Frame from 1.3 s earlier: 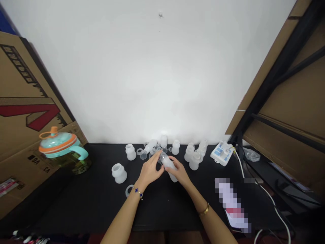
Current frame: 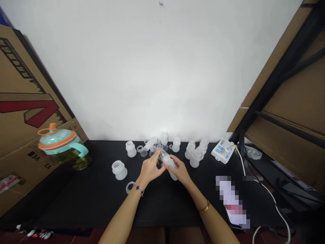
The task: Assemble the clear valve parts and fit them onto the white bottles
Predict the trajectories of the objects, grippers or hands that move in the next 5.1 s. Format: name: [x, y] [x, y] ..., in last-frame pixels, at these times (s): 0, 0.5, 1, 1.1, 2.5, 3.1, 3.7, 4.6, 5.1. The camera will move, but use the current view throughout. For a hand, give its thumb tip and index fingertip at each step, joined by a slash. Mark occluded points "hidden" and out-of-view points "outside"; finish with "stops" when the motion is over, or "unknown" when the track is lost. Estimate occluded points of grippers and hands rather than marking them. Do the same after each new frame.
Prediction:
white baby bottle with clear cap: [169, 165] [169, 162] [169, 158] [169, 158] [169, 159] [169, 159] [169, 158] [169, 161] [171, 161]
right hand: [166, 166]/[167, 156] [167, 164]/[167, 155] [168, 164]/[170, 153] [168, 164]/[170, 153] [169, 165]/[169, 154] [168, 164]/[169, 154] [169, 162]/[172, 155] [174, 157]/[173, 154] [175, 156]/[172, 154]

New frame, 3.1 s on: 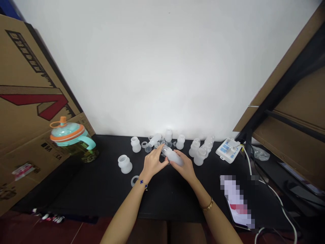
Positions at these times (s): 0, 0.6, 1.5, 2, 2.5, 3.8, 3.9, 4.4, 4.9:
right hand: [172, 161]/[174, 151] [174, 158]/[176, 152] [179, 154]/[177, 151] [179, 153]/[176, 152] [180, 153]/[179, 150] [178, 155]/[178, 151] stops

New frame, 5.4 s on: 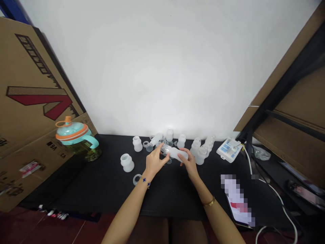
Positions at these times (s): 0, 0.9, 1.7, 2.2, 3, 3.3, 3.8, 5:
right hand: [179, 154]/[179, 150] [179, 154]/[179, 150] [178, 155]/[178, 150] [175, 159]/[176, 151] [175, 156]/[175, 152] [177, 154]/[172, 158] [176, 155]/[171, 157] [175, 159]/[174, 151]

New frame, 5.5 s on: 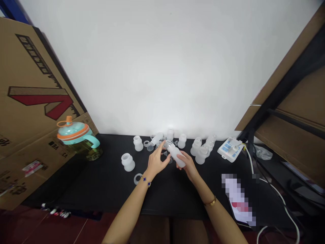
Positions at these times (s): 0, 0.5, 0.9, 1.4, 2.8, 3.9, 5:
white baby bottle with clear cap: [175, 154] [176, 156] [176, 156] [183, 151] hidden [222, 151] [218, 153]
left hand: [169, 154]/[166, 141] [167, 154]/[166, 142] [167, 154]/[166, 142] [169, 154]/[168, 142] [170, 154]/[171, 147] [173, 161]/[174, 157] [171, 158]/[173, 156]
right hand: [177, 155]/[175, 153] [179, 152]/[173, 157] [179, 152]/[173, 157] [180, 154]/[182, 147] unknown

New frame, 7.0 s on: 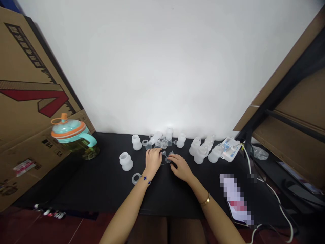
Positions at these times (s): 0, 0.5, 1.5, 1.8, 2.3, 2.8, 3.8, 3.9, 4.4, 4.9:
translucent screw ring: [164, 143] [164, 143] [164, 143] [163, 149] [164, 153] stops
clear silicone nipple: [168, 160] [168, 160] [168, 160] [169, 160] [170, 159] [171, 160] [174, 154] [175, 153] [178, 151] [179, 151]
left hand: [160, 153]/[163, 150] [160, 150]/[161, 147] [167, 151]/[164, 149] [161, 153]/[164, 154] [167, 155]/[163, 158] [164, 157]/[163, 158] [168, 153]/[169, 153] [168, 152]/[169, 153] [167, 150]/[167, 148] [170, 158]/[166, 150]
right hand: [172, 165]/[166, 160] [171, 166]/[165, 159] [170, 164]/[166, 159] [172, 162]/[168, 159] [173, 161]/[169, 158] [173, 161]/[169, 158] [177, 157]/[175, 151] [177, 157]/[176, 150] [179, 154]/[178, 149] [179, 153]/[179, 148]

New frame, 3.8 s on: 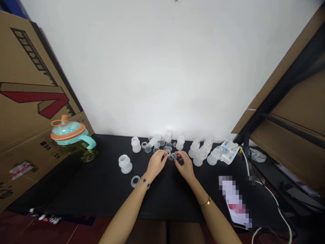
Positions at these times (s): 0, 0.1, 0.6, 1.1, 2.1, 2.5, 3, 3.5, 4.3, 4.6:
left hand: [167, 155]/[168, 155] [167, 155]/[168, 155] [166, 152]/[167, 150] [169, 160]/[165, 152] [168, 161]/[167, 151] [169, 161]/[166, 152] [171, 155]/[169, 151] [171, 159]/[168, 152] stops

